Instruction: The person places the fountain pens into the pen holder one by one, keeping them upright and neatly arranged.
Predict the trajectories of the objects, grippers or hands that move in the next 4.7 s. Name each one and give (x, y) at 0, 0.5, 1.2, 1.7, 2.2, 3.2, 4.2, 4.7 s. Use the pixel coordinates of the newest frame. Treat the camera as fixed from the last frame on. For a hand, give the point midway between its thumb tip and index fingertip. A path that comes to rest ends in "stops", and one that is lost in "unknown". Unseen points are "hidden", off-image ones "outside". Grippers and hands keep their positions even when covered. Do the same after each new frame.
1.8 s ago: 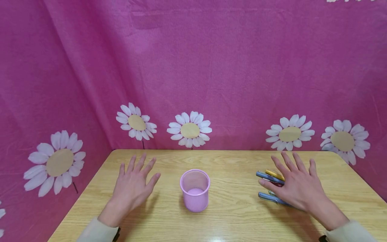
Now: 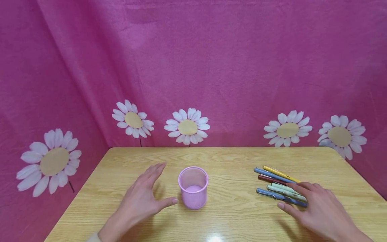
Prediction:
blue fountain pen: (280, 196) (280, 196) (279, 196) (277, 199) (277, 200) (275, 204) (267, 204) (266, 205)
left hand: (175, 178) (184, 176) (189, 175) stops
right hand: (281, 192) (279, 196) (275, 195) (275, 197) (272, 197) (266, 200) (257, 201) (259, 202)

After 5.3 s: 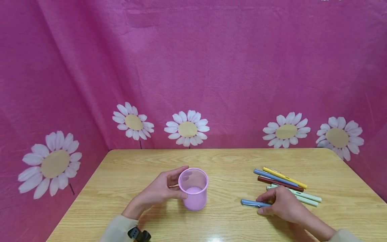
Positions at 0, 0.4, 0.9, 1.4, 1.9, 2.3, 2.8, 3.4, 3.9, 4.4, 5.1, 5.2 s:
blue fountain pen: (265, 205) (265, 206) (260, 199) (255, 190) (247, 181) (241, 176) (233, 168) (217, 161) (204, 162) (198, 164) (195, 170) (195, 170)
right hand: (256, 204) (255, 204) (253, 197) (249, 189) (241, 180) (236, 173) (228, 165) (214, 159) (202, 158) (197, 161) (195, 166) (195, 166)

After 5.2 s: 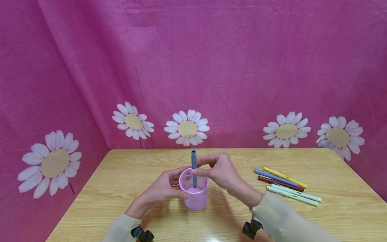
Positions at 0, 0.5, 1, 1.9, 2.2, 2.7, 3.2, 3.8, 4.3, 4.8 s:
blue fountain pen: (195, 170) (192, 174) (191, 177) (192, 179) (190, 183) stops
right hand: (195, 166) (192, 170) (192, 173) (191, 176) (193, 175) (216, 173) (245, 178) (266, 185) (280, 189) (288, 193)

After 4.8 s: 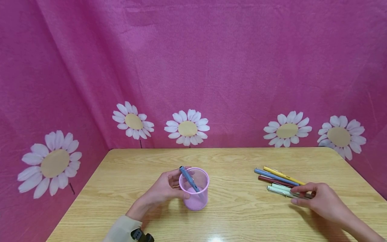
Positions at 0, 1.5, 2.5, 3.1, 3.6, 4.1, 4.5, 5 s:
pale green fountain pen: (292, 196) (289, 200) (281, 203) (279, 203) (277, 203) (275, 204) (274, 203) (273, 198)
right hand: (288, 193) (284, 197) (275, 198) (270, 199) (267, 199) (265, 200) (264, 199) (265, 195)

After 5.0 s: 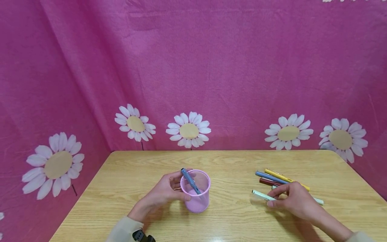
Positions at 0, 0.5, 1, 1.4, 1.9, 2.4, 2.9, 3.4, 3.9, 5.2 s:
pale green fountain pen: (274, 200) (269, 195) (264, 190) (260, 185) (246, 178) (230, 171) (213, 165) (204, 165) (199, 168) (193, 181)
right hand: (266, 197) (262, 193) (258, 187) (252, 181) (240, 174) (225, 167) (211, 162) (203, 161) (199, 164) (193, 176)

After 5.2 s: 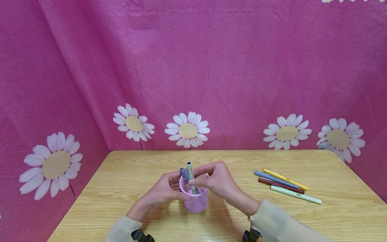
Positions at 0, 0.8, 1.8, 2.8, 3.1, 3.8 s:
right hand: (192, 176) (191, 180) (231, 182) (273, 190) (281, 191) (287, 191)

